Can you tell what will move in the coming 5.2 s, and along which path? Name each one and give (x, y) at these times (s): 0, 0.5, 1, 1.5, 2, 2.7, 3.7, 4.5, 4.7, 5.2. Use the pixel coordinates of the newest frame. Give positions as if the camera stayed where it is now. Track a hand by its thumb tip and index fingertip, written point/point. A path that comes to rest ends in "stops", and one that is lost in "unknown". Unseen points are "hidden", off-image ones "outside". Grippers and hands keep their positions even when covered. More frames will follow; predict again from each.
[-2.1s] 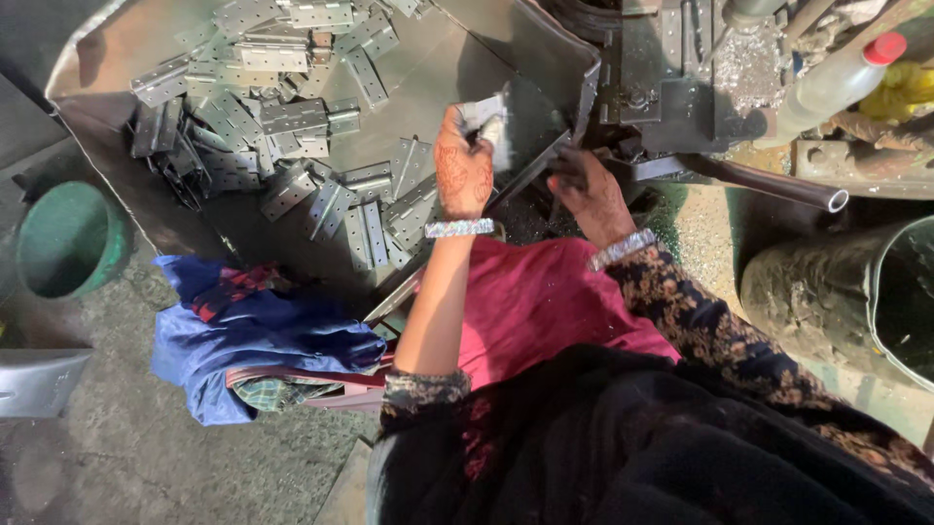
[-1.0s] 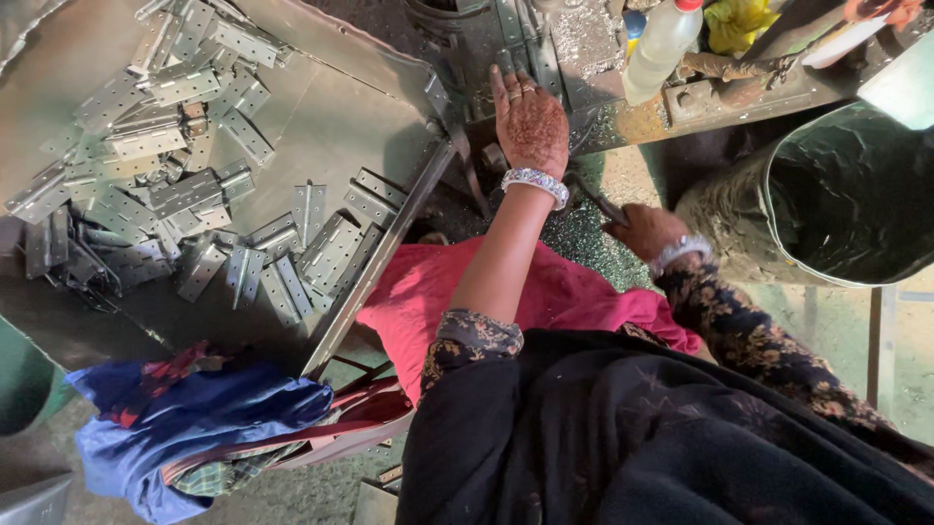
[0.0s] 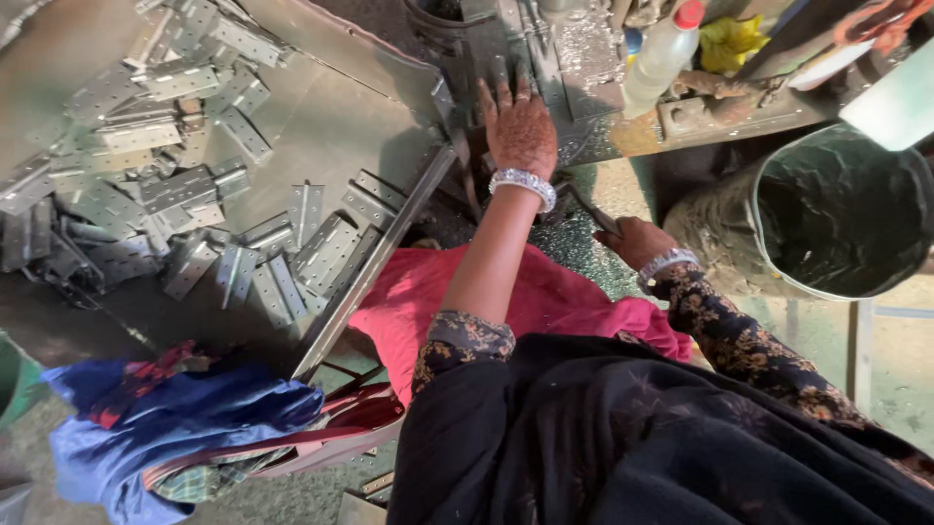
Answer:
bent metal lever handle: (594, 213) (596, 197) (590, 192) (597, 200) (595, 219) (598, 194) (594, 186) (619, 145) (619, 145) (589, 151)
perforated steel hinge: (525, 58) (518, 45) (535, 103) (536, 93) (533, 84) (517, 54) hidden hidden hidden hidden
perforated steel hinge: (328, 254) (328, 254) (328, 254) (328, 254) (328, 254) (328, 254) (327, 240) (316, 227) (339, 205) (539, 102)
left hand: (543, 108)/(534, 97) (536, 95)/(530, 99) (554, 140)/(530, 104) (562, 111)/(551, 120) (547, 119)/(537, 103) (529, 97)/(526, 108) (345, 235)/(323, 201) (331, 228)/(317, 206) (363, 218)/(346, 197) (536, 135)/(543, 109)
right hand: (593, 227)/(619, 233) (604, 232)/(634, 235) (592, 211)/(625, 217) (589, 217)/(617, 218) (595, 239)/(621, 242) (602, 227)/(630, 230) (602, 183)/(622, 170) (427, 253)/(428, 241) (418, 232)/(418, 202) (580, 152)/(611, 126)

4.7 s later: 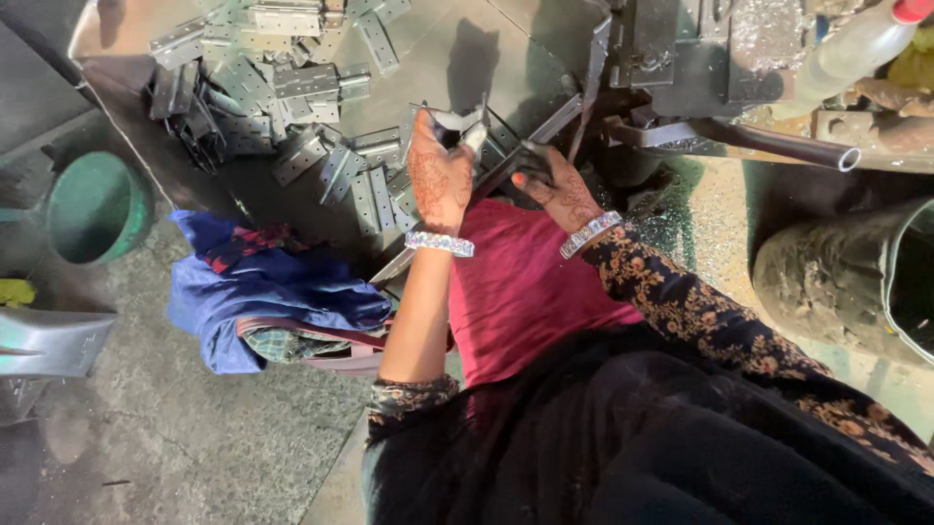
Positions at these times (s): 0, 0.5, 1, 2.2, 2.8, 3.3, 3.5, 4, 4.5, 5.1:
bent metal lever handle: (766, 141) (730, 141) (716, 179) (705, 204) (713, 193) (709, 198) (711, 182) (703, 198) (700, 219) (711, 209)
perforated steel hinge: (455, 131) (697, 72) (689, 59) (689, 17) (691, 113) (693, 83) (693, 61) (686, 42) (690, 20) hidden
left hand: (468, 154)/(458, 128) (673, 111)/(691, 84) (686, 101)/(678, 100) (684, 74)/(675, 68) (670, 144)/(672, 119) (689, 125)/(669, 116) (694, 102)/(681, 92) (689, 87)/(678, 85) (694, 79)/(689, 49) (624, 105)/(622, 75)
right hand: (517, 181)/(524, 152) (718, 140)/(763, 120) (710, 203)/(745, 196) (698, 234)/(722, 251) (704, 203)/(727, 203) (691, 218)/(725, 220) (703, 203)/(736, 208) (700, 232)/(726, 244) (696, 233)/(719, 248) (708, 235)/(736, 240)

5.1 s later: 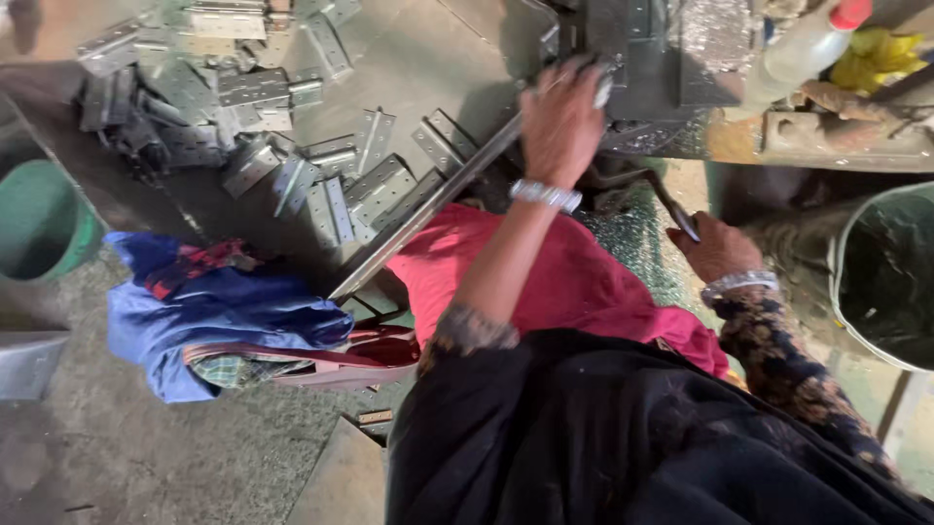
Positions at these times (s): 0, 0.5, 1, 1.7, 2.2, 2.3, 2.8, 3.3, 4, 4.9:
perforated steel hinge: (445, 143) (436, 144) (650, 75) (650, 61) (648, 34) (647, 36) (650, 17) (644, 12) (654, 77) (654, 56)
left hand: (582, 106)/(579, 76) (436, 129)/(415, 113) (651, 108)/(632, 84) (652, 102)/(635, 85) (641, 95)/(630, 83) (641, 97)/(631, 81) (641, 78)/(641, 62) (640, 70)/(633, 63) (659, 94)/(643, 86) (649, 108)/(630, 95)
right hand: (669, 233)/(696, 237) (668, 219)/(704, 229) (658, 226)/(689, 219) (652, 232)/(675, 239) (661, 227)/(688, 239) (658, 232)/(676, 248) (659, 229)/(681, 235) (657, 237)/(679, 246) (655, 214)/(685, 217) (659, 233)/(672, 247)

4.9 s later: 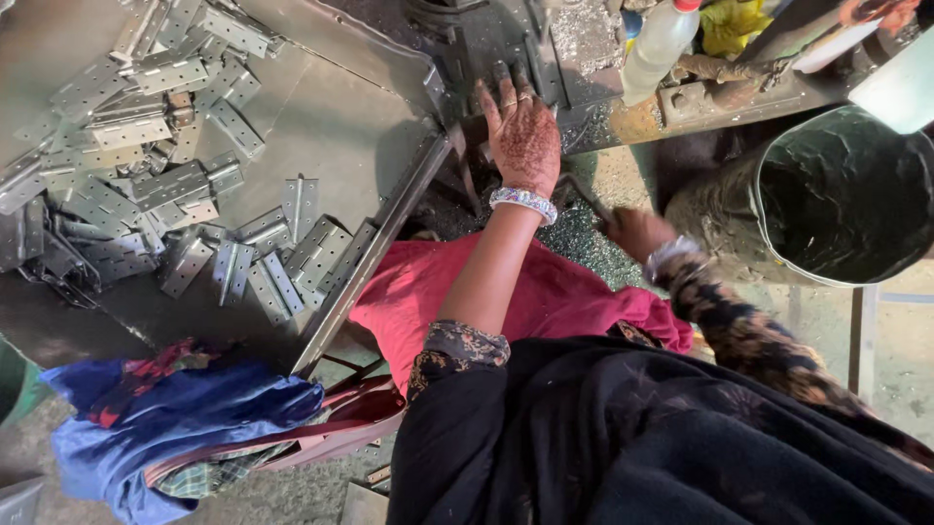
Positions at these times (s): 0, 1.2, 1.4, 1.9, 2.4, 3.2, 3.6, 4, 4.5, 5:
bent metal lever handle: (593, 204) (597, 211) (602, 205) (598, 176) (625, 182) (591, 173) (596, 191) (596, 189) (593, 206) (595, 206)
perforated steel hinge: (534, 70) (519, 27) hidden hidden hidden hidden hidden hidden hidden hidden
perforated steel hinge: (318, 252) (318, 252) (318, 252) (313, 253) (435, 197) (535, 81) (526, 73) (526, 53) (523, 34) (520, 30)
left hand: (550, 114)/(531, 106) (536, 77)/(527, 70) (537, 81)/(531, 60) (325, 252)/(298, 226) (448, 200)/(421, 175) (551, 121)/(532, 105) (541, 108)/(532, 102) (537, 101)/(528, 90) (534, 84)/(524, 81) (530, 69)/(522, 62)
right hand: (598, 222)/(615, 231) (603, 225)/(624, 223) (599, 231)/(625, 226) (609, 173)/(625, 158) (476, 214)/(471, 201) (598, 196)/(626, 187) (599, 218)/(624, 215) (597, 220)/(626, 222) (596, 225)/(621, 225) (592, 223)/(614, 225)

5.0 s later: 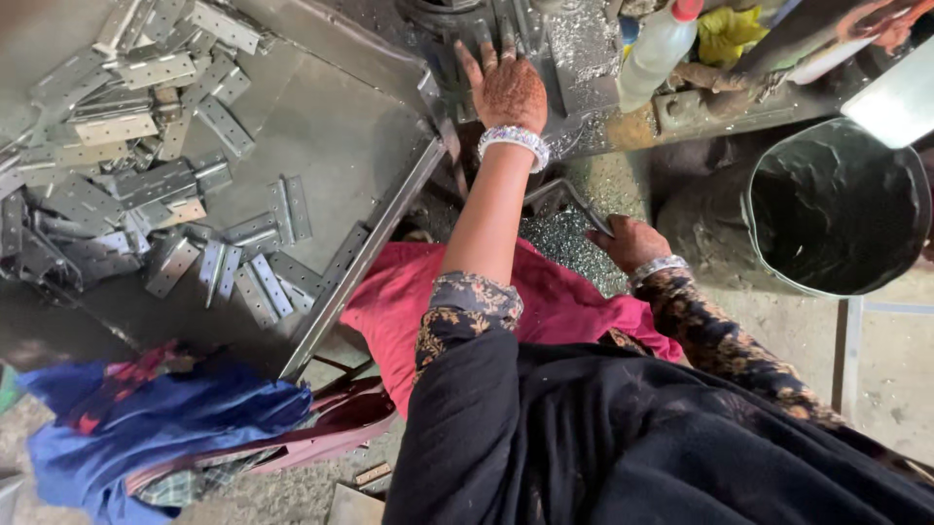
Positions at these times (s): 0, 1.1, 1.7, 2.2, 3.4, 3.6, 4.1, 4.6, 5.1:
bent metal lever handle: (588, 211) (589, 180) (587, 212) (590, 201) (604, 201) (604, 187) (601, 187) (593, 189) (591, 218)
perforated steel hinge: (517, 35) (527, 74) (524, 66) (521, 52) hidden hidden hidden hidden hidden
perforated steel hinge: (263, 290) (263, 290) (263, 290) (263, 290) (263, 290) (263, 290) (354, 159) (534, 95) (529, 73)
left hand: (526, 73)/(518, 65) (547, 107)/(527, 94) (542, 96)/(530, 79) (532, 95)/(522, 81) (518, 93)/(510, 61) (336, 228)/(336, 234) (365, 167)/(355, 152) (562, 141)/(543, 115) (544, 106)/(529, 99)
right hand: (585, 228)/(607, 231) (587, 201)/(621, 196) (588, 229)/(611, 226) (593, 227)/(614, 220) (609, 221)/(631, 204) (643, 184)/(657, 149) (616, 167)/(628, 162) (584, 197)/(611, 183) (588, 236)/(608, 231)

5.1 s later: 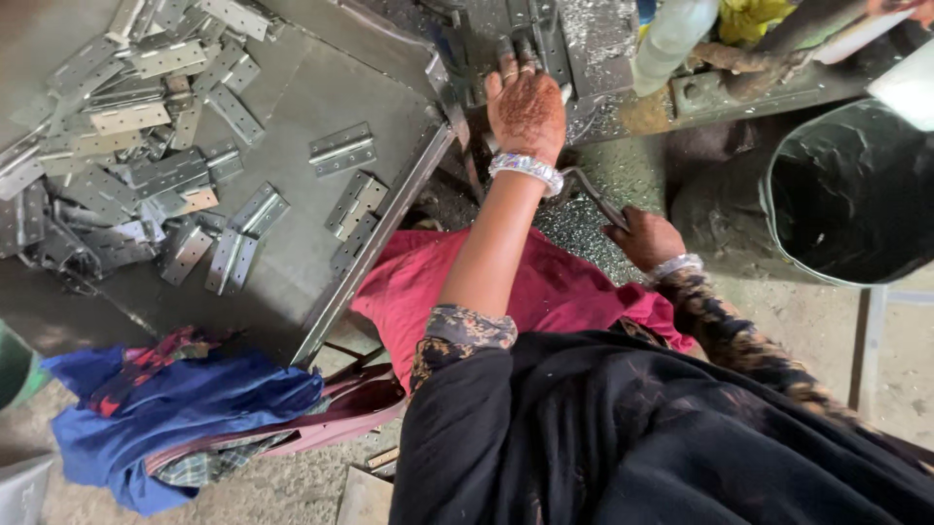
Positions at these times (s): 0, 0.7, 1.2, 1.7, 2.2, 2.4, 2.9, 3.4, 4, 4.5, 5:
bent metal lever handle: (603, 206) (603, 174) (600, 201) (605, 166) (594, 164) (602, 162) (600, 177) (604, 195) (603, 180) (602, 198) (606, 171)
perforated steel hinge: (540, 55) (527, 28) (528, 10) (536, 112) (537, 84) (541, 57) (537, 45) (532, 36) (529, 29) (526, 17) hidden
left hand: (555, 90)/(540, 83) (541, 75)/(535, 65) (538, 44)/(530, 34) (545, 129)/(551, 114) (564, 112)/(537, 90) (562, 81)/(540, 79) (556, 81)/(541, 73) (544, 65)/(534, 49) (542, 84)/(533, 84) (546, 59)/(539, 60) (364, 195)/(336, 170)
right hand: (599, 224)/(621, 218) (612, 209)/(641, 205) (604, 221)/(628, 217) (605, 152)/(627, 133) (588, 189)/(632, 177) (600, 184)/(634, 174) (608, 206)/(637, 207) (605, 212)/(629, 215) (603, 212)/(632, 208) (605, 214)/(633, 208) (615, 162)/(634, 150)

